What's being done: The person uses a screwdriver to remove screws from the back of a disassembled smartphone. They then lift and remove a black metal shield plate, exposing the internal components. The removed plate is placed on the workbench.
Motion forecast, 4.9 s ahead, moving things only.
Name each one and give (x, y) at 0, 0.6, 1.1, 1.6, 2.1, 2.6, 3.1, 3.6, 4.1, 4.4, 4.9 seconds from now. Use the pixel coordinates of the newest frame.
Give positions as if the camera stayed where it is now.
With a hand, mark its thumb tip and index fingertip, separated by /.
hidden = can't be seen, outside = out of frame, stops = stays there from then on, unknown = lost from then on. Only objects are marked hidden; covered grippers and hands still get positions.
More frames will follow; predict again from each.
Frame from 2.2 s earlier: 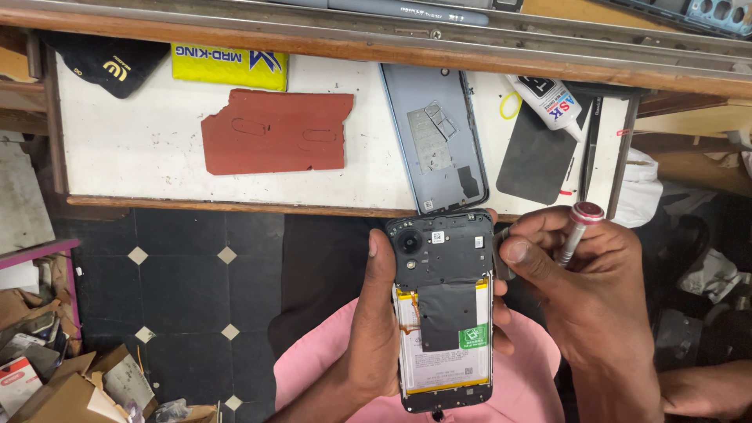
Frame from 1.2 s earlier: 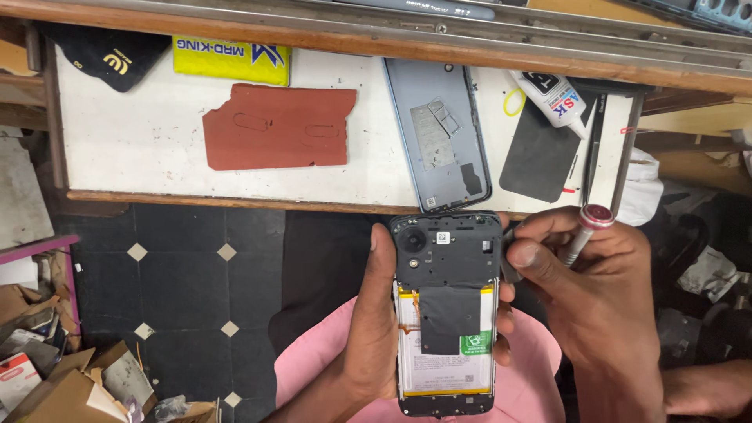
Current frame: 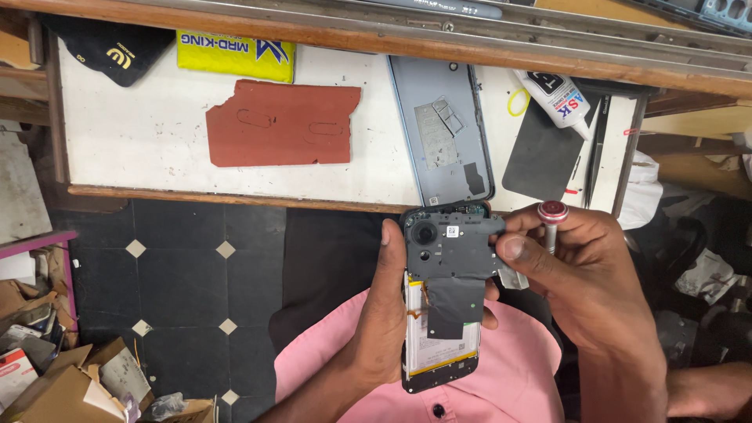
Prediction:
opened smartphone with exposed battery: (442, 301) (437, 302) (411, 313) (411, 316) (409, 320) (397, 322) (398, 314) stops
silver screwdriver with red cap: (550, 239) (557, 233) (607, 172) (583, 179) (485, 203) (447, 207) (499, 201) (597, 158) (557, 150) (556, 148) (556, 157)
black shield plate: (454, 264) (466, 262) (504, 161) (491, 150) (458, 146) (448, 154) (446, 158) stops
thin clear pry card: (511, 275) (521, 272) (549, 191) hidden hidden hidden hidden (527, 131) (497, 133) (497, 131) (491, 141)
orange flex cable: (421, 307) (419, 302) (390, 314) (391, 317) (388, 322) (377, 324) (378, 316) (381, 310) stops
left hand: (377, 226)/(483, 233) (372, 223)/(479, 233) (345, 242)/(443, 242) (347, 245)/(445, 243) (345, 251)/(442, 263) (334, 253)/(431, 256) (333, 247)/(431, 249) (333, 240)/(432, 234) stops
right hand: (512, 244)/(507, 236) (523, 239)/(520, 231) (557, 158)/(561, 162) (534, 152)/(547, 149) (466, 192)/(481, 186) (445, 209)/(449, 189) (465, 194)/(472, 177) (549, 132)/(549, 119) (510, 118)/(520, 106) (506, 121)/(520, 101) (510, 128)/(509, 117)

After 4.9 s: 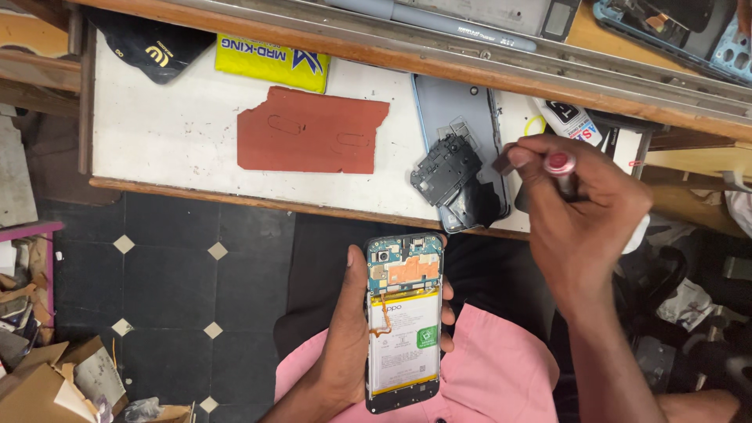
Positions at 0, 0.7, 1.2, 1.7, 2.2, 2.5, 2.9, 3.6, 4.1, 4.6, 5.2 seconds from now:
opened smartphone with exposed battery: (404, 321) (397, 287) (391, 272) (389, 272) (388, 272) (388, 272) (389, 271) (390, 270) (410, 265) (382, 283) (386, 290)
silver screwdriver with red cap: (565, 182) (572, 197) (526, 193) (523, 193) (518, 190) (517, 189) (521, 192) (561, 191) (518, 211) (570, 187) (553, 179)
black shield plate: (454, 179) (454, 179) (450, 176) (448, 177) (446, 175) (446, 175) (447, 174) (455, 174) (463, 153) (495, 146) (457, 126)
thin clear pry card: (504, 162) (502, 162) (463, 154) (460, 153) (457, 153) (457, 152) (458, 152) hidden hidden hidden hidden
orange flex cable: (385, 322) (381, 298) (379, 283) (379, 284) (378, 284) (378, 283) (379, 281) (378, 279) (398, 280) (367, 290) (370, 294)
left hand: (344, 250)/(437, 251) (327, 235)/(425, 232) (317, 224)/(414, 221) (315, 223)/(413, 220) (316, 222)/(413, 218) (317, 223)/(413, 218) (318, 222)/(413, 218) (315, 217)/(416, 205) (329, 205)/(435, 184) (304, 220)/(405, 202) (309, 224)/(411, 209)
right hand: (523, 151)/(522, 141) (525, 167)/(534, 145) (486, 166)/(500, 143) (481, 164)/(494, 139) (478, 163)/(491, 137) (480, 166)/(492, 140) (477, 163)/(490, 139) (521, 169)/(513, 156) (486, 190)/(494, 167) (533, 154)/(532, 160) (539, 143)/(519, 137)

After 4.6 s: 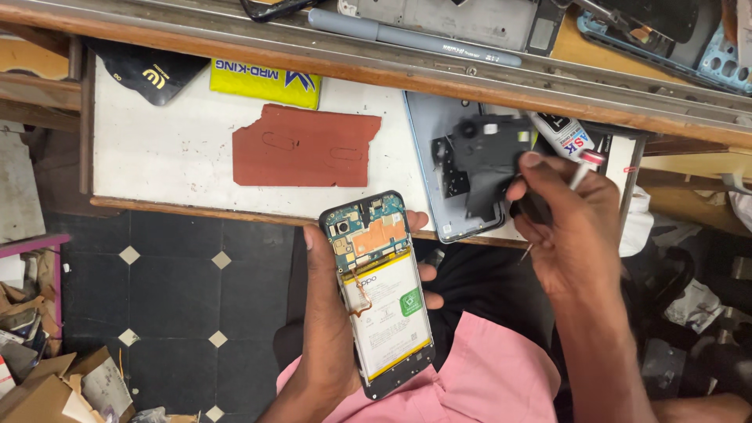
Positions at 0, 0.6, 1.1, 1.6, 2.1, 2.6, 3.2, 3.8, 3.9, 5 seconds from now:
opened smartphone with exposed battery: (380, 294) (383, 300) (394, 306) (399, 299) (417, 289) (435, 315) (474, 336) (475, 352) (470, 354) (466, 357)
silver screwdriver with red cap: (566, 194) (548, 187) (598, 190) (580, 235) (503, 332) (627, 297) (566, 269) (525, 258) (520, 259) (536, 280)
black shield plate: (489, 155) (450, 138) stops
orange flex cable: (364, 301) (368, 305) (375, 307) (380, 306) (399, 305) (421, 327) (470, 354) (469, 364) (464, 364) (461, 368)
left hand: (301, 233)/(401, 212) (306, 237)/(408, 218) (315, 235)/(429, 228) (316, 233)/(433, 219) (321, 240)/(445, 204) (361, 248)/(474, 233) (378, 270)/(477, 279) (330, 280)/(428, 269) (333, 281)/(430, 269) (391, 282)/(483, 285)
right hand: (529, 161)/(527, 168) (533, 150)/(514, 145) (585, 175)/(571, 164) (575, 243)/(571, 203) (466, 345)/(448, 327) (705, 276)/(627, 299) (622, 250)/(568, 253) (542, 224)/(516, 249) (534, 228)/(509, 254) (568, 249)/(532, 264)

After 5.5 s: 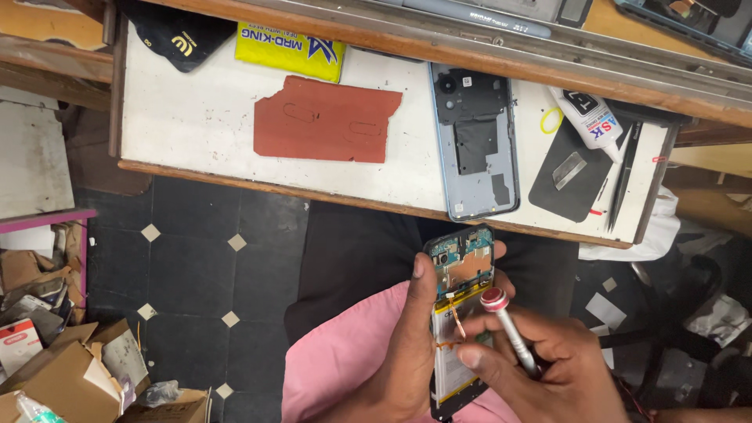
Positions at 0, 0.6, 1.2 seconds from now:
opened smartphone with exposed battery: (461, 320) (447, 315) (431, 317)
silver screwdriver with red cap: (516, 341) (591, 315) (600, 316)
orange flex cable: (458, 333) (560, 354) (585, 365)
left hand: (413, 259)/(495, 252) (372, 253)/(482, 243) (371, 257)/(462, 249)
right hand: (471, 350)/(464, 332) (595, 350)/(572, 348) (629, 362)/(594, 359)

